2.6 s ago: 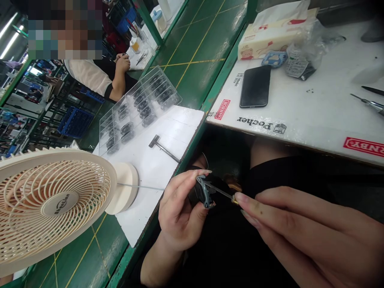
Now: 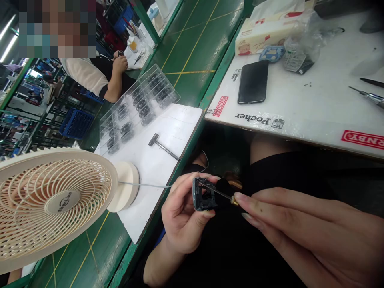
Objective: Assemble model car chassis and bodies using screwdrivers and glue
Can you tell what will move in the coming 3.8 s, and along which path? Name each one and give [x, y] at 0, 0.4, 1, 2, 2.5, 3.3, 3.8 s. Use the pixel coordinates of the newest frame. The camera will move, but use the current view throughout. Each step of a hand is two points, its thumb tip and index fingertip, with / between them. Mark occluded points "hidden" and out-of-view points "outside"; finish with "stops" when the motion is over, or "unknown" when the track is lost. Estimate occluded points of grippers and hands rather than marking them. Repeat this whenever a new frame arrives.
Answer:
dark blue-gray model car body: [204, 195] [205, 194] [205, 198] [215, 228] [229, 229] [257, 247] [253, 228]
red-handled scraper tool: hidden [233, 198] [234, 201] [354, 97] [341, 107] stops
left hand: [216, 213]/[199, 176] [217, 211]/[205, 183] [216, 217]/[205, 189] [214, 227]/[214, 206] [232, 242]/[222, 200] [264, 262]/[251, 217] [257, 235]/[246, 201]

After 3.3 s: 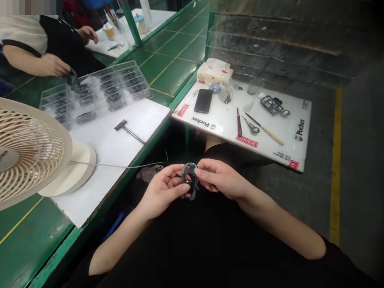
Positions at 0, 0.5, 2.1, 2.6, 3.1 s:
dark blue-gray model car body: [190, 181] [190, 174] hidden hidden [179, 132]
left hand: [191, 185]/[189, 169] [191, 175]/[189, 163] unknown
right hand: [193, 172]/[198, 177] [191, 163]/[203, 171] unknown

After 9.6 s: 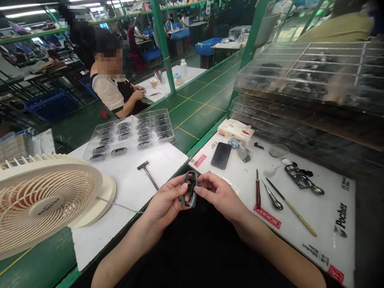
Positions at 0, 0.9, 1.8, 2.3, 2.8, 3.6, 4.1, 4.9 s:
dark blue-gray model car body: [190, 190] [189, 195] [185, 198] [191, 199] [194, 199] [202, 200] [236, 183] [237, 181]
left hand: [190, 186]/[192, 176] [190, 198]/[190, 183] [186, 195]/[188, 184] [194, 206]/[190, 194] [194, 207]/[189, 200] [198, 194]/[196, 194] [149, 148]/[145, 147] [145, 138]/[140, 137]
right hand: [195, 186]/[196, 183] [195, 187]/[200, 200] [193, 192]/[193, 190] [200, 200]/[200, 201] [202, 207]/[199, 207] [206, 189]/[208, 197] [238, 169]/[244, 175] [242, 173]/[243, 174]

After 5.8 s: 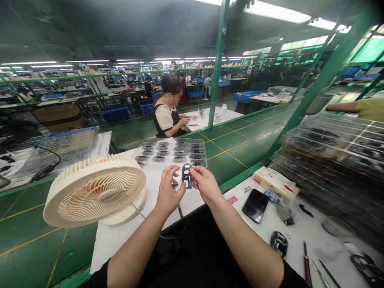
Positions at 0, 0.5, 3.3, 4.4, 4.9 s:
dark model car body with light markings: [187, 176] [183, 185] [191, 189] [182, 169] [179, 161]
left hand: [186, 183]/[181, 168] [184, 186]/[182, 186] unknown
right hand: [189, 168]/[189, 172] [186, 178]/[187, 182] [196, 186]/[195, 188] [208, 200]/[206, 201] [232, 184]/[231, 180]

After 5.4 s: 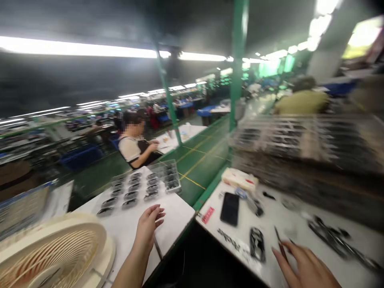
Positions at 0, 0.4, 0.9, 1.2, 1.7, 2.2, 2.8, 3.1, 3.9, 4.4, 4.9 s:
dark blue-gray model car body: [257, 244] [263, 241] [239, 235] [210, 237] [207, 267] [205, 262] [205, 257] [206, 263] [207, 257] [208, 264] [205, 267]
left hand: [162, 204]/[161, 204] [203, 266]/[199, 264] [210, 251]/[210, 249] [208, 243]/[211, 235] [204, 258]/[213, 264] [213, 287]/[206, 268] [201, 266]/[200, 254] [204, 262]/[205, 260] [200, 260]/[201, 257] [205, 260]/[208, 263] [210, 277]/[208, 268]

